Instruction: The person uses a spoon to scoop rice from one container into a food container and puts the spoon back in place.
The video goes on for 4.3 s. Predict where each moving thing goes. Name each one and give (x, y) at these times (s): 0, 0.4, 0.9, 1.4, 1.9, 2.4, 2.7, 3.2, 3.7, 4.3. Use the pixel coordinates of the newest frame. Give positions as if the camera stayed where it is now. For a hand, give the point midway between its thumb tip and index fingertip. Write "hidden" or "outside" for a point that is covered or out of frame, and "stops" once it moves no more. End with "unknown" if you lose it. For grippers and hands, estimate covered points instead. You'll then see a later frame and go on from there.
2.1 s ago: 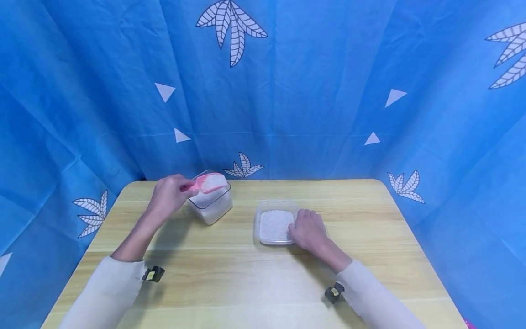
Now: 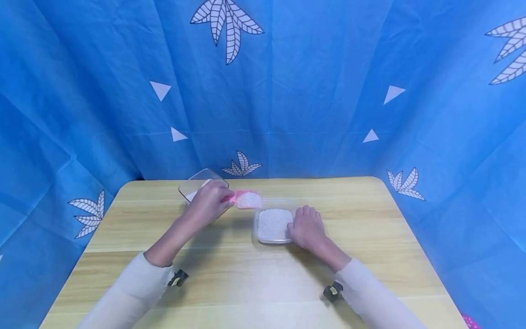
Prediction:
pink plastic scoop: (243, 199) (244, 201) (246, 204) (249, 208) (251, 213) (253, 214) (253, 211) (245, 201) (235, 196) (223, 190)
left hand: (231, 200) (232, 202) (233, 203) (233, 206) (234, 210) (235, 210) (236, 207) (228, 201) (221, 198) (206, 195)

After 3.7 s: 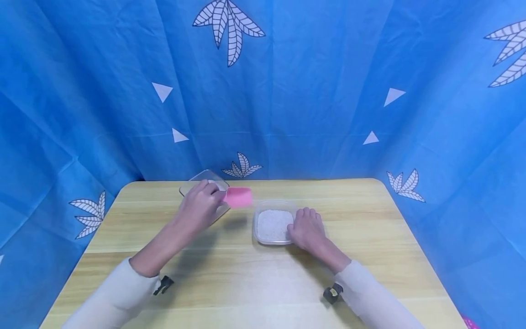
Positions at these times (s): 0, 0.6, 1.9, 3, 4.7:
pink plastic scoop: (236, 196) (224, 191) (200, 185) (196, 194) (202, 195)
left hand: (222, 199) (207, 195) (184, 189) (181, 195) (192, 192)

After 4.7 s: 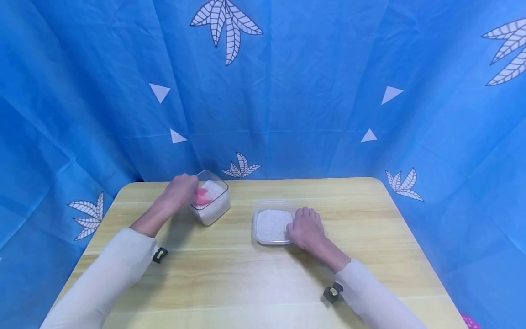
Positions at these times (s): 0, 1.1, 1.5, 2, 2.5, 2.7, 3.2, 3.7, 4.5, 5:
left hand: (191, 193) (201, 193) (199, 193) (199, 195) (196, 196) (196, 197) (194, 198) (193, 198) (193, 193) (190, 192)

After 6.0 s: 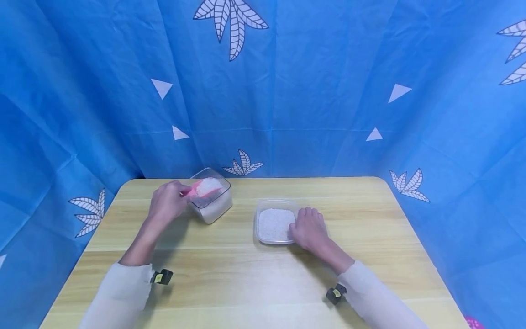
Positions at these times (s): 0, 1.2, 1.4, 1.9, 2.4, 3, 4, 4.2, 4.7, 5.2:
pink plastic scoop: (202, 189) (211, 186) (215, 186) (226, 189) (238, 194) (247, 199) (257, 205) (258, 206) (263, 209) (267, 218)
left hand: (185, 194) (195, 191) (199, 192) (211, 194) (224, 197) (234, 203) (244, 207) (245, 207) (250, 209) (252, 213)

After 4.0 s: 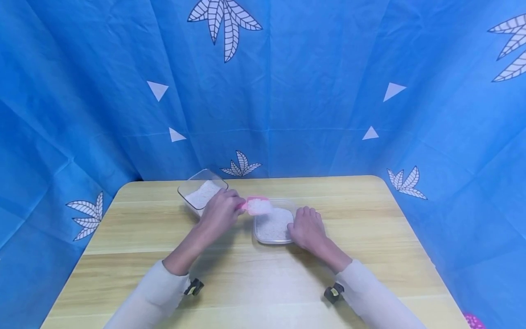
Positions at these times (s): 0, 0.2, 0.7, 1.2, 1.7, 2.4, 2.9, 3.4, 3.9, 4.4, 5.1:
pink plastic scoop: (254, 206) (255, 206) (260, 209) (264, 218) (261, 221) (256, 214) (248, 203) (238, 196) (222, 186) (210, 182) (201, 184)
left hand: (241, 207) (242, 208) (247, 209) (249, 214) (247, 213) (238, 206) (230, 198) (221, 195) (204, 187) (191, 182) (185, 185)

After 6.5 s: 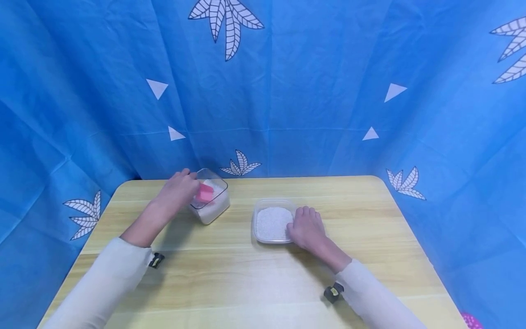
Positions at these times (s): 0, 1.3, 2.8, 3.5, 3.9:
left hand: (191, 192) (207, 192) (200, 195) (199, 194) (195, 193)

